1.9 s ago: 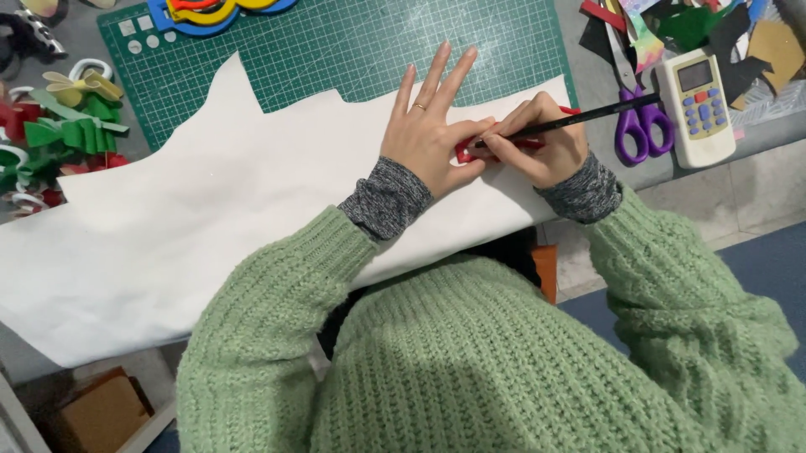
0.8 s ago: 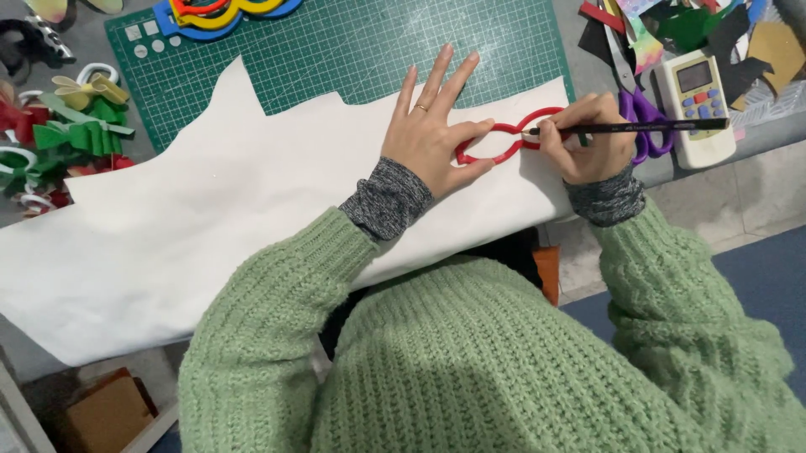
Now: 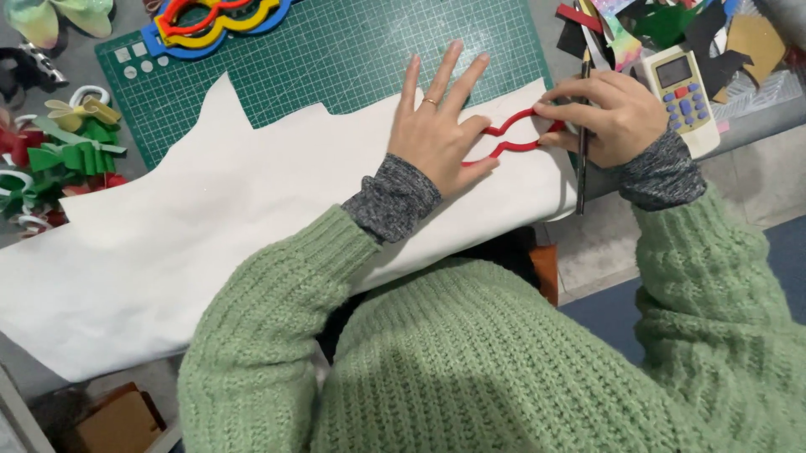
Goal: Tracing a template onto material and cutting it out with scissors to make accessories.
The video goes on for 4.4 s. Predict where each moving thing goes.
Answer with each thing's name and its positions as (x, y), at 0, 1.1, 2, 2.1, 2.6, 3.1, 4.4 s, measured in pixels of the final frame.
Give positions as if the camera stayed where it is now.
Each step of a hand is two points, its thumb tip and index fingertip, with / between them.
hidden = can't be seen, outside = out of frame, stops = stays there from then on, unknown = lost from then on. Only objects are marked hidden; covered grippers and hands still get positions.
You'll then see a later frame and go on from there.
black pencil: (583, 132) (639, 117) (653, 113) (655, 109) (657, 106) (616, 111) (579, 130)
left hand: (493, 159)/(478, 137) (531, 149)/(528, 120) (532, 154)/(526, 122) (531, 154)/(526, 121) (528, 151)/(525, 119) (528, 147)/(525, 117) (534, 151)/(522, 102)
right hand: (546, 135)/(543, 104) (559, 122)/(592, 115) (575, 110)/(601, 110) (581, 110)/(606, 109) (574, 109)/(600, 108) (547, 121)/(571, 112) (543, 151)/(538, 102)

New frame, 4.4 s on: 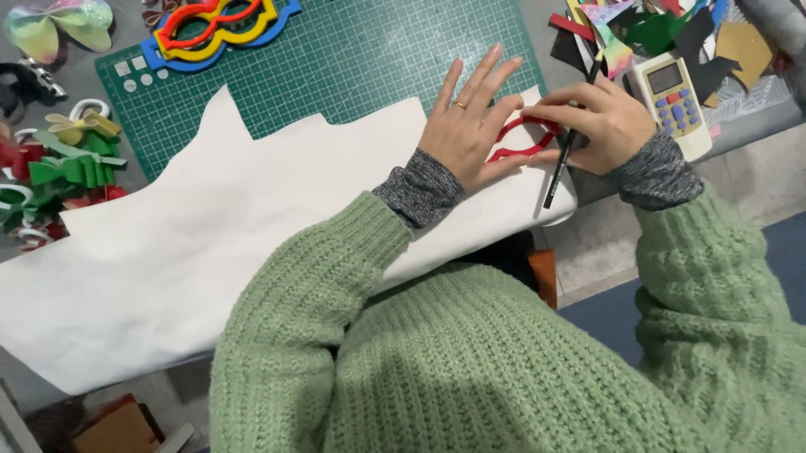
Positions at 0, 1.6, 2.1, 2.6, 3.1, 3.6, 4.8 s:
black pencil: (573, 132) (305, 21) (418, 19) (583, 16) (578, 165) (572, 144) (585, 141)
small red bow template: (506, 145) outside outside hidden hidden hidden hidden
yellow bow template: (218, 25) (190, 25) (302, 10) outside (485, 162) (478, 154) (486, 156)
left hand: (529, 154)/(516, 106) (396, 120)/(375, 133) (406, 129)/(384, 137) (410, 142)/(396, 143) (401, 154)/(402, 136) (464, 199)/(434, 145) (465, 187)/(440, 149)
right hand: (539, 154)/(532, 106) (261, 18)/outside unknown

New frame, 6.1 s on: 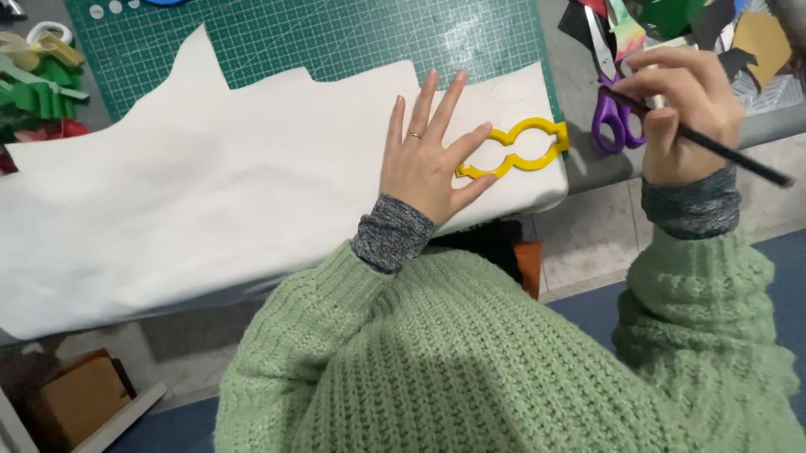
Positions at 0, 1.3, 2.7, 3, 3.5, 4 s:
black pencil: (693, 135) (565, 153) (576, 70) (577, 68) (586, 64) (594, 129)
right hand: (624, 125)/(613, 88) (488, 145)/(511, 143) (518, 131)/(537, 113) (519, 128)/(538, 111) (531, 124)/(544, 110) (510, 140)/(537, 129)

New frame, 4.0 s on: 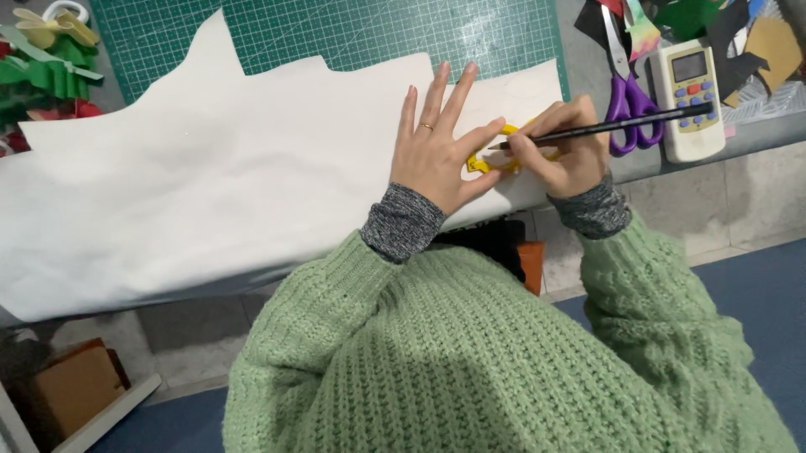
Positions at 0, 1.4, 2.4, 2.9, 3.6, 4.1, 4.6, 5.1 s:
black pencil: (602, 127) (634, 139) (599, 154) (663, 155) (639, 123) (659, 137) (657, 136) (646, 124)
left hand: (497, 174)/(501, 128) (505, 172)/(502, 126) (535, 167)/(530, 116) (542, 164)/(538, 122) (540, 157)/(537, 121) (541, 162)/(540, 121) (542, 162)/(539, 120) (543, 158)/(541, 114)
right hand: (518, 137)/(545, 127) (552, 129)/(575, 128) (551, 151)/(558, 113) (610, 129)/(591, 113) (565, 122)/(587, 118) (583, 115)/(606, 118) (589, 119)/(612, 125) (574, 126)/(597, 127)

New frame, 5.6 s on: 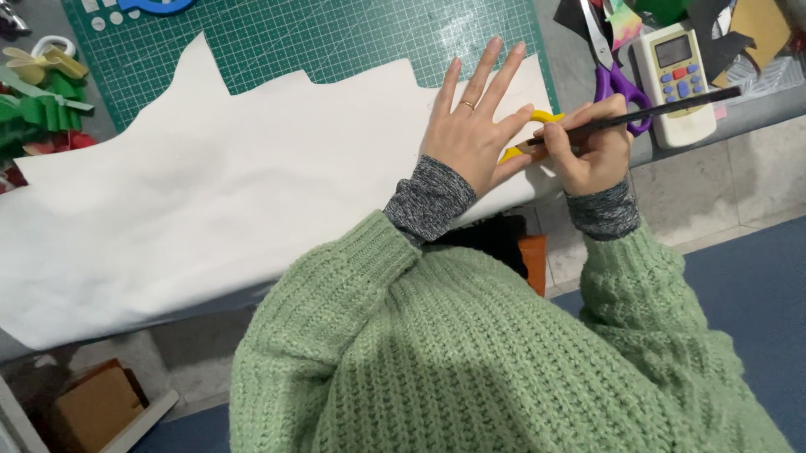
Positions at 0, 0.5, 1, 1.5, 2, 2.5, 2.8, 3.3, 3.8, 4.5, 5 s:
black pencil: (630, 118) (630, 68) (635, 60) (577, 146) (572, 142) (558, 120) (571, 129) (567, 140) (578, 119) (591, 136) (589, 137)
yellow bow template: (511, 141) (511, 141) (512, 140) (508, 140) (514, 154) (506, 108) (508, 124) (507, 144) (509, 122) stops
large white sheet of material: (256, 196) (256, 196) (256, 196) (256, 196) (275, 222) (268, 194) (266, 169) (247, 163) stops
left hand: (533, 155)/(527, 112) (533, 158)/(527, 112) (534, 158)/(527, 115) (508, 154)/(505, 76) (333, 163)/(273, 113) (329, 83)/(284, 81) (314, 49)/(274, 51) (390, 88)/(368, 22) (482, 155)/(464, 101) stops
right hand: (552, 122)/(576, 120) (567, 107)/(593, 94) (575, 97)/(598, 84) (545, 159)/(538, 105) (530, 181)/(532, 116) (524, 133)/(536, 68) (525, 149)/(534, 82) (523, 172)/(527, 106) (529, 150)/(546, 81) (545, 144)/(565, 84) (542, 145)/(574, 76)

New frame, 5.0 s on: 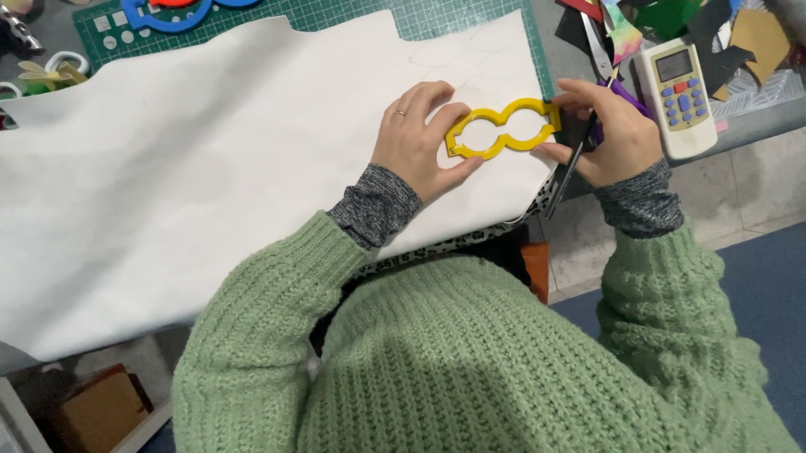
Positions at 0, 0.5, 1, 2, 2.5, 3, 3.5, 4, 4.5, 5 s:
black pencil: (583, 141) (581, 141) (583, 143) (615, 120) (555, 125) (545, 122) (558, 111) (558, 62) (569, 60) (566, 105)
left hand: (477, 158)/(460, 112) (476, 155)/(458, 105) (480, 159)/(460, 112) (480, 162)/(475, 119) stops
right hand: (537, 149)/(567, 81) (536, 145)/(564, 82) (538, 146)/(566, 89) (552, 117)/(552, 101) (482, 127)/(504, 122) (475, 128)/(497, 125) (488, 125)/(512, 123) (509, 106)/(527, 92) (520, 100)/(537, 87) (488, 128)/(507, 112)

